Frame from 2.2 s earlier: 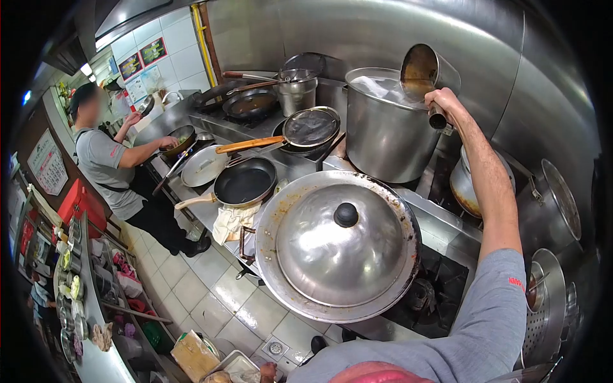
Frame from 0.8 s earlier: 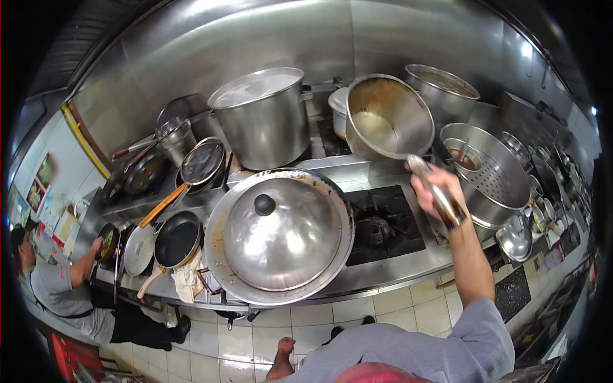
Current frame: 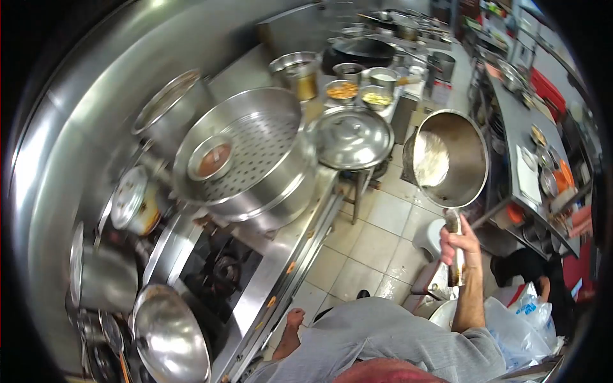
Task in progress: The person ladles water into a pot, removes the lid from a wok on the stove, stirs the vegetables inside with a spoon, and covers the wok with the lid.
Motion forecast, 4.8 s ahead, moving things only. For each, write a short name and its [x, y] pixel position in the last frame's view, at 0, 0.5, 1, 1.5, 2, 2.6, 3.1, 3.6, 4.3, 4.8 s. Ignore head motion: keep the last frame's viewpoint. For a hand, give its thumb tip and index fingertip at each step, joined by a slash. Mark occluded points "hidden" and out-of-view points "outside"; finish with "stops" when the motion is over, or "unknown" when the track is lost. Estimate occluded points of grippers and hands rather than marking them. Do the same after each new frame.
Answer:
steel water dipper with handle: [446, 161] [447, 150] [458, 127] [470, 92] [462, 74] [464, 56] [454, 49] [438, 37] [401, 20] [373, 18]
left hand: [305, 312]/[304, 311] [322, 272]/[321, 275] [351, 232]/[348, 234] [389, 202]/[387, 204] [399, 171]/[398, 174] [425, 138]/[423, 141] [427, 123]/[426, 126] [424, 107]/[423, 110] [437, 109]/[438, 109] [454, 100]/[454, 102]
right hand: [451, 238]/[450, 213] [445, 193]/[445, 184] [457, 155]/[458, 156] [474, 115]/[475, 116] [467, 90]/[468, 91] [474, 69]/[473, 69] [463, 59]/[463, 60] [449, 46]/[447, 47] [410, 28]/[408, 29] [379, 25]/[379, 25]

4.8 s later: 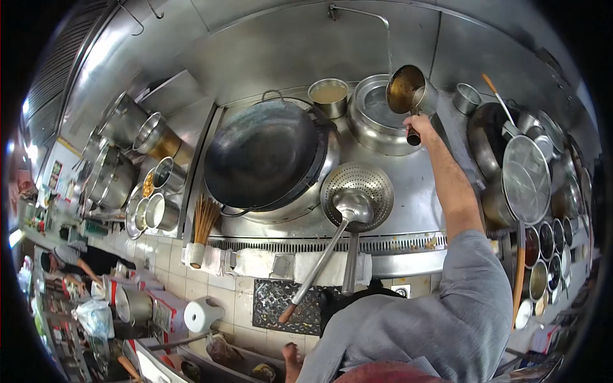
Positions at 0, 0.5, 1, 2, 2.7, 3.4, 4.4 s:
steel water dipper with handle: [411, 93] [400, 98] [394, 103] [390, 101] [311, 159] [146, 332] [88, 274]
left hand: [294, 342]/[296, 343] [326, 357]/[325, 354] [335, 358]/[334, 356] [324, 350]/[324, 349] [313, 361]/[312, 359] [282, 378]/[283, 377] [181, 338]/[185, 339]
right hand: [405, 121]/[407, 121] [395, 116]/[397, 119] [395, 117]/[398, 119] [406, 110]/[409, 115] [377, 174]/[361, 179] [171, 339]/[169, 338] [96, 274]/[96, 274]

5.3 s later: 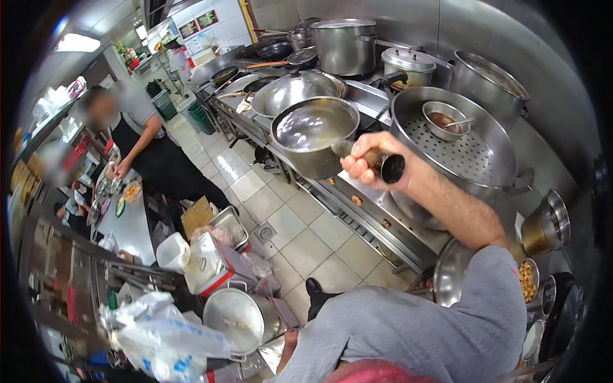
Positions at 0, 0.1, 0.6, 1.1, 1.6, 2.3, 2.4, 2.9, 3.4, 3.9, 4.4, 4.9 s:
steel water dipper with handle: [316, 137] [314, 117] [327, 55] [343, 20] [358, 13] [359, 19] [359, 19] [360, 17] [361, 14] [368, 13] [366, 3] [347, 27]
left hand: [300, 327]/[298, 327] [289, 313]/[288, 313] [257, 237]/[258, 236] [263, 209]/[263, 213] [257, 188]/[255, 191] [258, 183]/[256, 187] [261, 182]/[259, 185] [261, 185]/[259, 188] [260, 188]/[258, 190] [260, 188]/[258, 188] [259, 182]/[258, 187] [269, 187]/[270, 189]
right hand: [357, 150]/[364, 154] [333, 117]/[342, 121] [307, 35]/[310, 37] outside/[322, 2] outside [328, 2]/[328, 4] [328, 4]/[329, 6] [325, 14]/[327, 14] [326, 20]/[328, 18] [336, 22]/[339, 21] [329, 9]/[332, 9] [317, 17]/[320, 20]

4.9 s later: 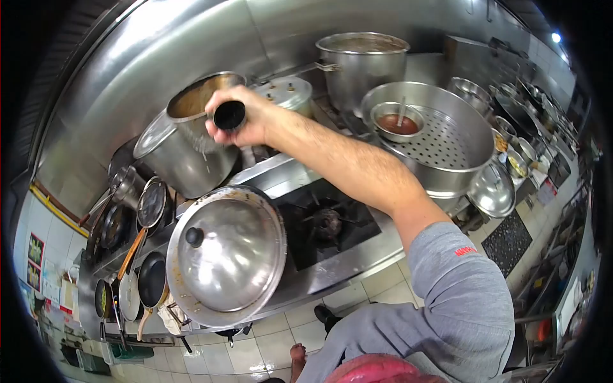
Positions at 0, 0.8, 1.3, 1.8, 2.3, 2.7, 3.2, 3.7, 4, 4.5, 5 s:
steel water dipper with handle: [204, 110] [458, 257] [512, 177] [474, 132] [443, 112] stops
left hand: [302, 344]/[304, 344] [322, 337]/[324, 331] [341, 322]/[341, 322] [380, 309]/[376, 310] [388, 317]/[384, 319] [392, 305]/[388, 306] [408, 276]/[407, 277] [453, 257]/[452, 255] [472, 247]/[470, 247] [477, 236]/[475, 236] [495, 267]/[492, 268]
right hand: [207, 104]/[218, 107] [501, 296]/[491, 290] [536, 205]/[533, 204] [499, 140]/[498, 144] [478, 111]/[472, 117] [496, 126]/[488, 128] [549, 208]/[548, 209] [556, 240]/[556, 241] [552, 243]/[551, 244] [545, 226]/[543, 227] [553, 187]/[549, 186]

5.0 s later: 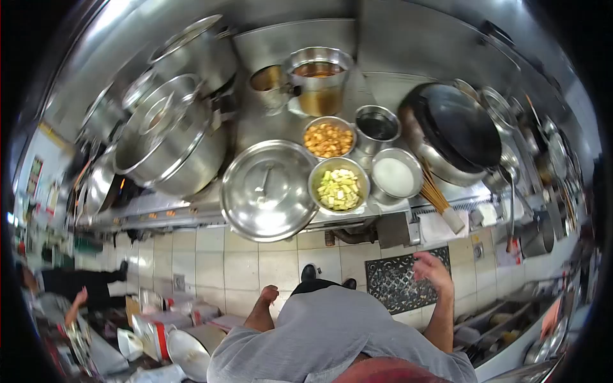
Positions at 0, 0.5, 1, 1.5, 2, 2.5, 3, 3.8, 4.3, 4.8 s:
flat steel steamer lid: [270, 190] [270, 190] [270, 190] [270, 190] [270, 190] [270, 190] [270, 190] [270, 190] [267, 191] [227, 200]
left hand: [277, 291]/[278, 290] [260, 325]/[262, 325] [225, 303]/[224, 300] [241, 318]/[243, 317] [243, 321]/[242, 318] [222, 310]/[224, 307] [197, 279]/[199, 276] [218, 288]/[220, 286] [222, 320]/[223, 317] [192, 307]/[192, 303]
right hand: [416, 265]/[414, 257] [308, 142]/[312, 128] [282, 100]/[300, 85] [280, 90]/[294, 87] [264, 90]/[278, 87] [270, 98]/[288, 89] [259, 184]/[277, 173] [245, 192]/[255, 179] [252, 177]/[265, 166] [158, 222]/[158, 212]

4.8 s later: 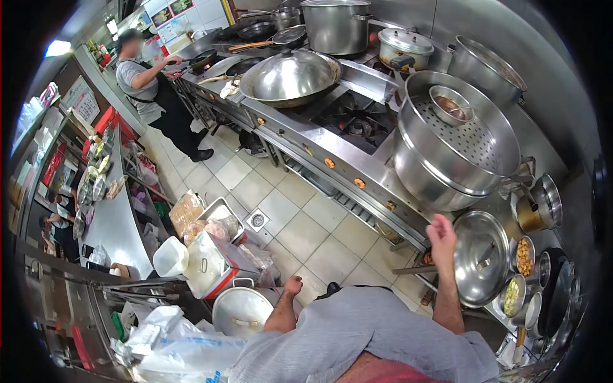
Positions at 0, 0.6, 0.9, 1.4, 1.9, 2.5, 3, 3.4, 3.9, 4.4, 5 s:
domed wok lid with black knob: [290, 76] [290, 76] [290, 76] [290, 76] [285, 78] [289, 79] [323, 74] [349, 104] [355, 113] [320, 83] [320, 83]
long steel spoon: hidden hidden hidden hidden [248, 79] [248, 79] [248, 79] [250, 77] [251, 77] [243, 66] [249, 54]
left hand: [301, 284]/[301, 278] [282, 265]/[282, 262] [262, 246]/[262, 244] [237, 218]/[238, 218] [209, 184]/[211, 184] [217, 168]/[219, 171] [226, 98]/[227, 101] [238, 94]/[236, 96] [237, 95]/[236, 94] [228, 78]/[228, 81] [218, 79]/[222, 78]
right hand: [430, 228]/[436, 216] [309, 179]/[309, 171] [267, 131]/[266, 125] [240, 90]/[240, 84] [271, 56]/[276, 50] [280, 51]/[285, 47] [324, 37]/[331, 36] [360, 71]/[366, 71] [369, 80]/[382, 79] [301, 51]/[312, 49] [230, 74]/[237, 73]

